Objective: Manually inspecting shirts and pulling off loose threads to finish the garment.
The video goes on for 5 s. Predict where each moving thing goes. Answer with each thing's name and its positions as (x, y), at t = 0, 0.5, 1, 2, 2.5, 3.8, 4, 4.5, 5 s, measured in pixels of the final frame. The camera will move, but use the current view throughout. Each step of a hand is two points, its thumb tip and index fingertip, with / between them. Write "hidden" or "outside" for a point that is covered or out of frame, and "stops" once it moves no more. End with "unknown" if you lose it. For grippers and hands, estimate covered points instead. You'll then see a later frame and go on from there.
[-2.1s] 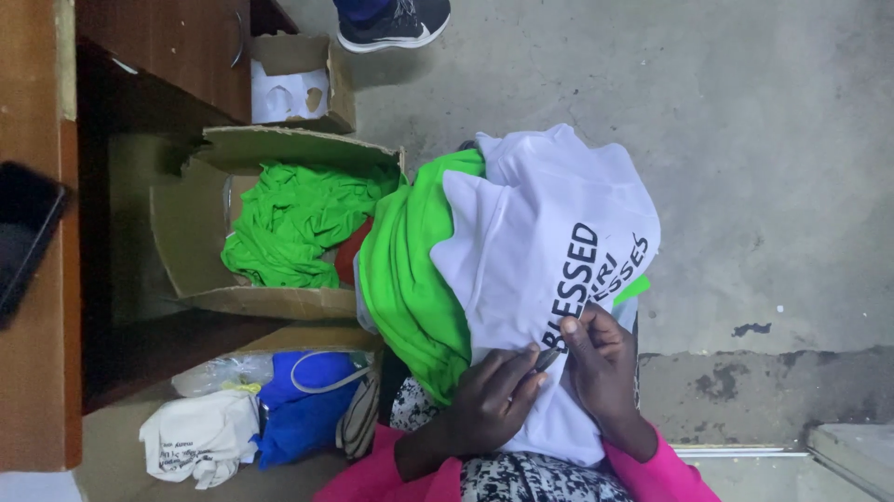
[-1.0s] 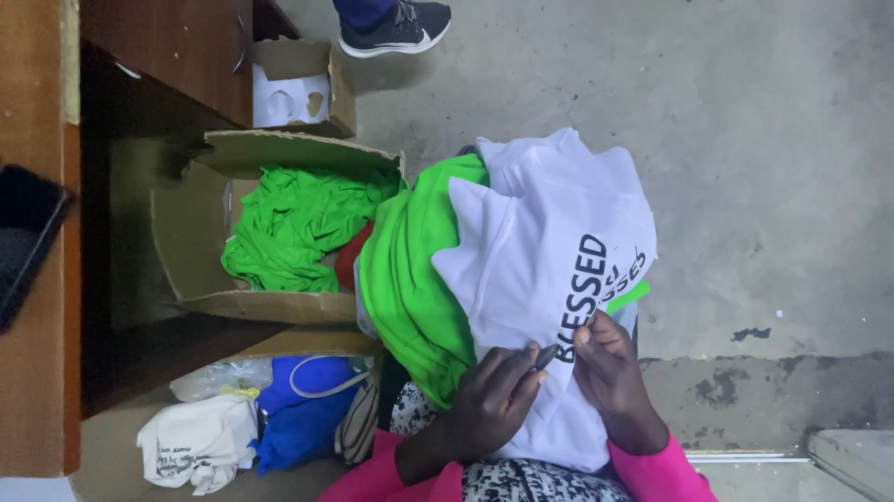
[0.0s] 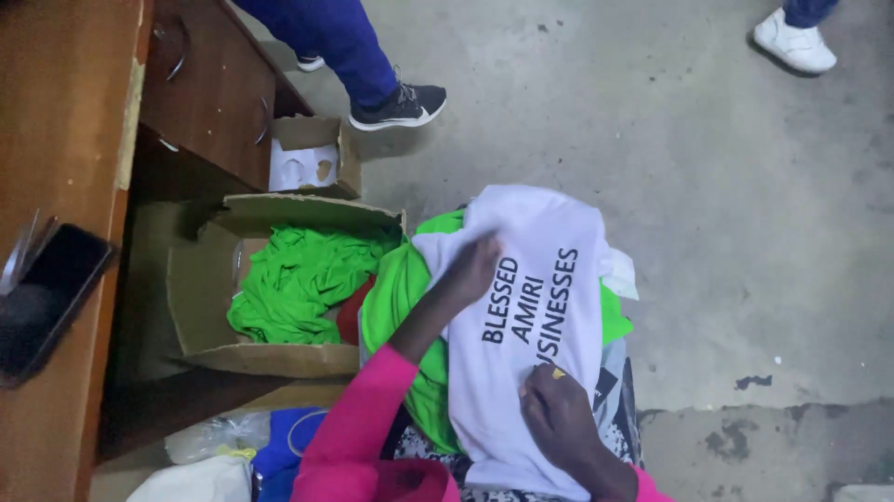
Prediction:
white printed polo shirt: (528, 321) (518, 312) (518, 314) (563, 352) (525, 339) (521, 328) (516, 329) (527, 326) (523, 322)
small thread snips: hidden hidden (416, 336) hidden hidden hidden (510, 431) (505, 373) (487, 360)
left hand: (501, 280)/(527, 258) (536, 267)/(564, 255) (429, 334)/(437, 313) (532, 402)/(552, 380) (449, 432)/(472, 439) (518, 433)/(536, 421) (512, 436)/(531, 409) (512, 390)/(512, 335) (491, 373)/(508, 358)
right hand: (524, 392)/(533, 398) (495, 418)/(507, 419) (527, 376)/(531, 368) outside (634, 355)/(621, 359) (567, 355)/(549, 339) (583, 359)/(557, 331) (541, 356)/(529, 328) (542, 353)/(531, 332)

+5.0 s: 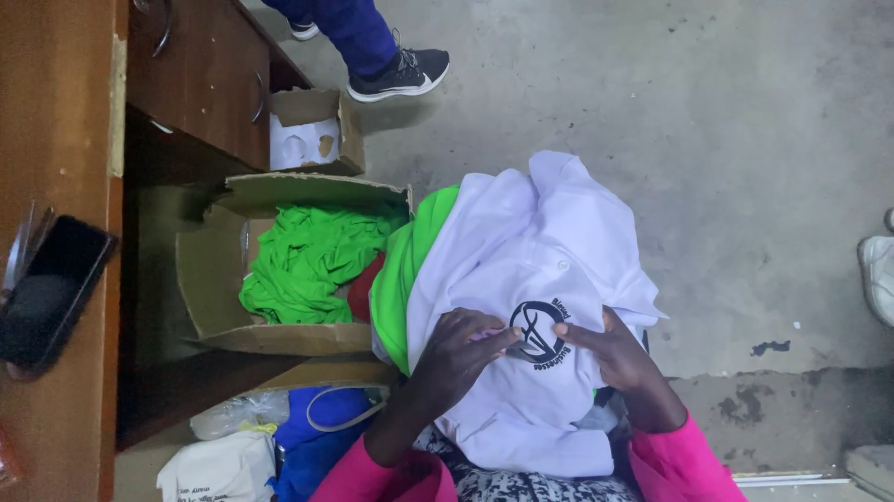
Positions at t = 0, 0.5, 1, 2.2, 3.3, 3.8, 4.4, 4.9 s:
small thread snips: (496, 336) (511, 346) (504, 343) (518, 345) (548, 370) stops
left hand: (501, 348)/(518, 333) (514, 363)/(527, 348) (508, 360)/(518, 346) (522, 357)/(527, 347) (543, 374)/(544, 351) (543, 374)/(545, 351) (542, 369)/(545, 353) (540, 365)/(541, 352)
right hand: (554, 327)/(542, 305) (534, 343)/(530, 315) (545, 323)/(549, 313) (542, 333)/(535, 327) (561, 320)/(556, 337) (562, 320)/(549, 335) (558, 321)/(563, 350) (557, 326)/(555, 352)

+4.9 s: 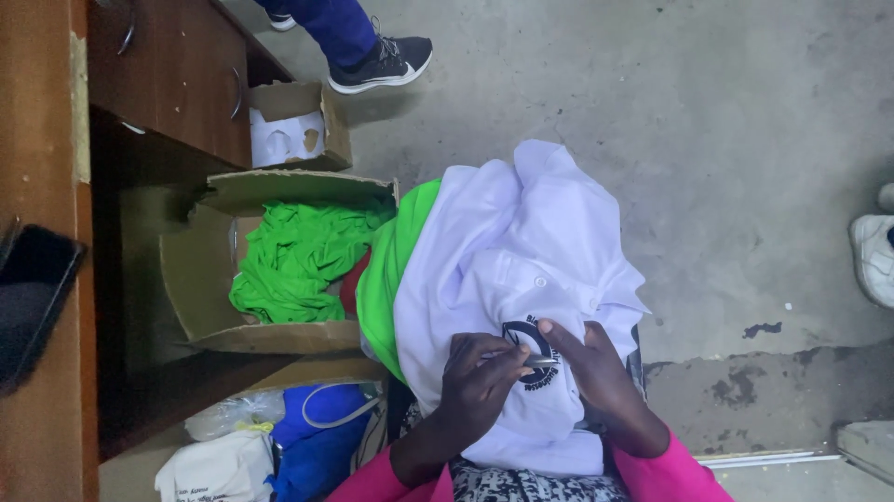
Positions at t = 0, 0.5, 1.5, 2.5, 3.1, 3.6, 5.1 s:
white printed polo shirt: (514, 293) (525, 292) (511, 291) (507, 292) (505, 297) (493, 318) (555, 239)
green printed polo shirt: (299, 259) (299, 259) (299, 259) (299, 259) (299, 259) (299, 259) (501, 300)
small thread snips: (535, 361) (531, 353) (532, 353) (534, 351) (535, 346) (515, 336) hidden
left hand: (525, 361)/(524, 349) (523, 359)/(525, 337) (524, 363)/(527, 341) (525, 358)/(533, 342) (520, 353)/(529, 344) (523, 349)/(526, 327) (526, 415)/(533, 391)
right hand: (542, 321)/(541, 347) (568, 316)/(535, 322) (557, 314)/(536, 321) (554, 316)/(536, 331) (556, 320)/(534, 321) (616, 305)/(646, 294) (617, 335)/(588, 318)

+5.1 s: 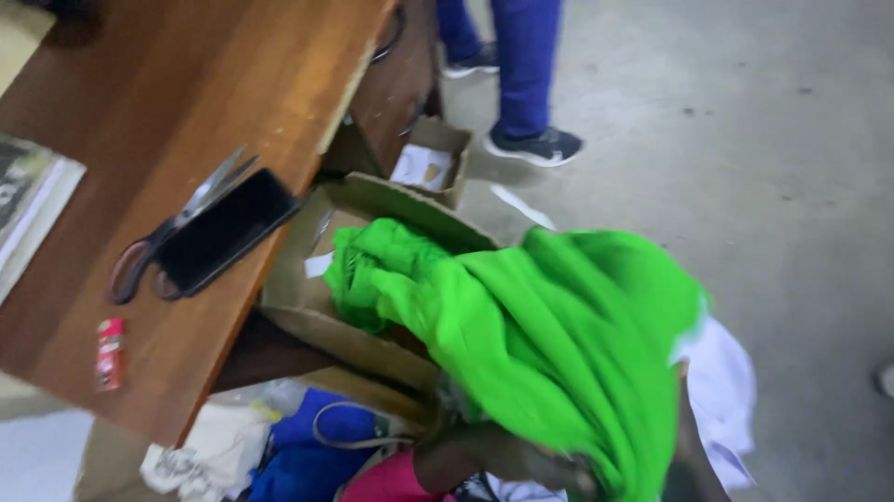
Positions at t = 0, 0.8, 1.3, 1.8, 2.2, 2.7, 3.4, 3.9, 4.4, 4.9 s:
green printed polo shirt: (552, 335) (559, 323) (501, 373) (546, 341) (557, 345) (550, 324) stops
small thread snips: hidden (419, 319) (326, 343) (539, 456) (549, 427) (560, 393) (555, 400) stops
left hand: (549, 459)/(558, 439) (441, 319)/(425, 302) (392, 316)/(403, 305) (541, 437)/(582, 432) (515, 388)/(532, 363) (568, 405)/(563, 354) (549, 419)/(552, 386) stops
right hand: (649, 399)/(620, 381) (545, 459)/(551, 393) (564, 442)/(547, 411) (659, 396)/(643, 396) (609, 370)/(593, 339) (595, 407)/(584, 365) (596, 414)/(602, 376) (591, 423)/(598, 391) (591, 414)/(603, 370) (589, 415)/(597, 375)

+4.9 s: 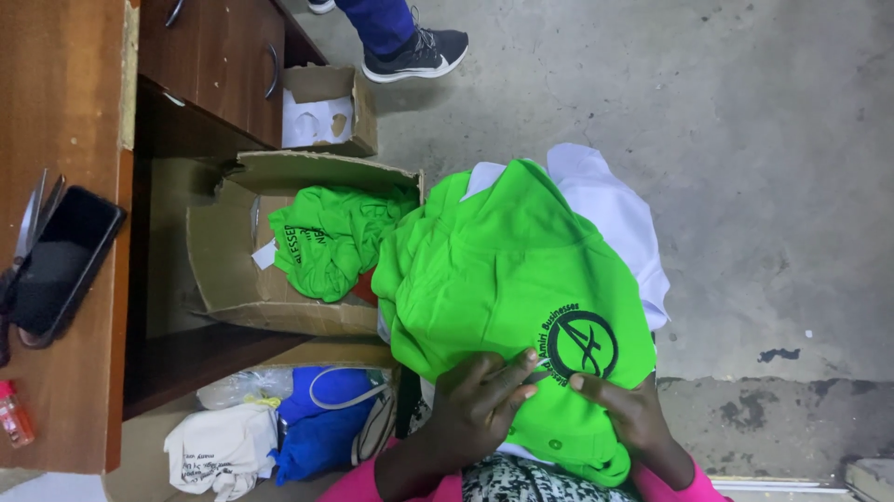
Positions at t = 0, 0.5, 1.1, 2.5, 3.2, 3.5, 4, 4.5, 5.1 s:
small thread snips: (534, 371) (531, 367) (524, 353) (525, 352) (523, 352) (521, 351) (521, 351) (521, 341) (526, 346)
left hand: (531, 387)/(528, 354) (524, 379)/(526, 356) (521, 366)/(522, 335) (515, 368)/(529, 335) (518, 366)/(529, 331) (516, 365)/(528, 331) (514, 365)/(528, 331) (516, 354)/(527, 328) (514, 352)/(529, 334)
right hand: (570, 376)/(578, 332) (577, 382)/(576, 353) (566, 385)/(578, 344) (570, 384)/(576, 335) (569, 385)/(573, 336) (570, 385)/(574, 338) (568, 383)/(574, 331) (569, 383)/(571, 341) (568, 383)/(571, 337)

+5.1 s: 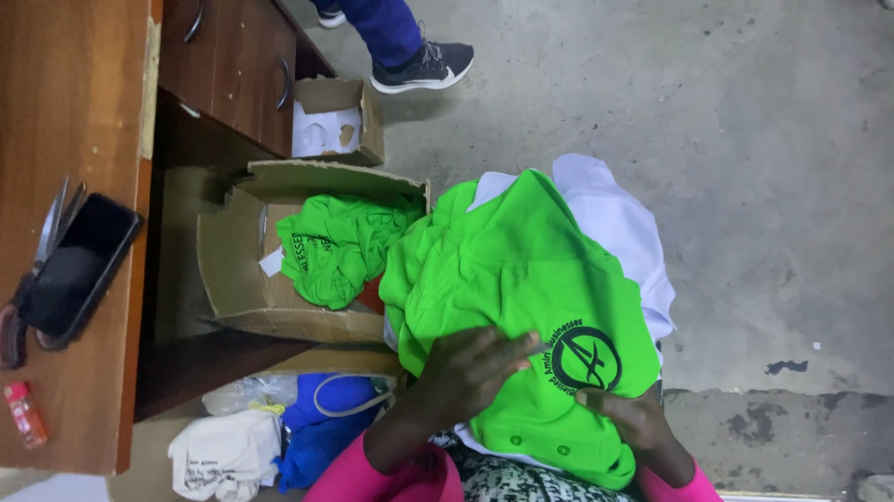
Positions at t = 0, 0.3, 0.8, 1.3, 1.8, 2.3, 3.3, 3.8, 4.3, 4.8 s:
green printed polo shirt: (522, 311) (540, 307) (539, 274) (500, 273) (541, 283) (516, 310) (533, 307) (528, 300) stops
small thread snips: (532, 351) (498, 330) (453, 302) (394, 376) (474, 375) (519, 375) (535, 374) (544, 374) (544, 377) (552, 372)
left hand: (520, 357)/(535, 339) (495, 403)/(487, 326) (480, 297)/(469, 278) (447, 335)/(434, 327) (498, 335)/(521, 320) (505, 374)/(533, 351) (456, 334)/(463, 314) (538, 384)/(536, 356) (540, 393)/(538, 363) (542, 391)/(545, 364)
right hand: (574, 389)/(576, 344) (629, 313)/(634, 276) (619, 367)/(649, 294) (536, 380)/(532, 380) (823, 349)/(801, 360) outside/(874, 492) (576, 346)/(584, 352) (581, 353)/(594, 324) (585, 355)/(603, 320) (578, 367)/(591, 334)

